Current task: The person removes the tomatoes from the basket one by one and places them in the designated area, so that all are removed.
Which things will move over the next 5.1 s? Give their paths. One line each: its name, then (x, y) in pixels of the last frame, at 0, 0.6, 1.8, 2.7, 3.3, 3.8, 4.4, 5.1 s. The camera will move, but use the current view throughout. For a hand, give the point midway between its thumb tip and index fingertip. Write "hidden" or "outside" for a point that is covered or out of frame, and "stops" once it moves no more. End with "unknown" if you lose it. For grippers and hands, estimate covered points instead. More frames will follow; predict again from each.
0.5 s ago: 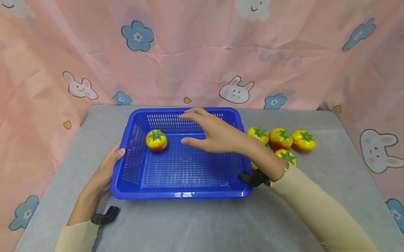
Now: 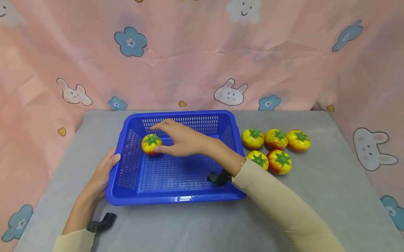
yellow-red tomato with green stem: (151, 145) (150, 145) (149, 147) (149, 150) (155, 146) (175, 140) (212, 134) (243, 142)
right hand: (160, 139) (150, 143) (152, 147) (151, 150) (157, 148) (177, 142) (214, 135) (245, 142)

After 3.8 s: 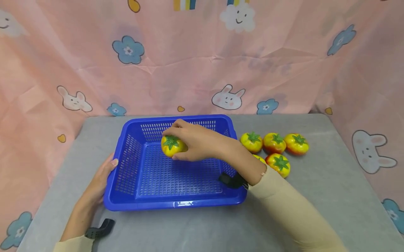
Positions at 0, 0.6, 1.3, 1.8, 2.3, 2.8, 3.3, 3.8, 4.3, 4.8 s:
yellow-red tomato with green stem: (173, 145) (209, 139) (240, 146) (246, 145) (260, 142) (287, 148) (300, 153) (303, 161) (303, 163) (303, 164)
right hand: (175, 147) (211, 140) (242, 146) (250, 145) (263, 141) (289, 148) (303, 152) (306, 159) (305, 163) (304, 163)

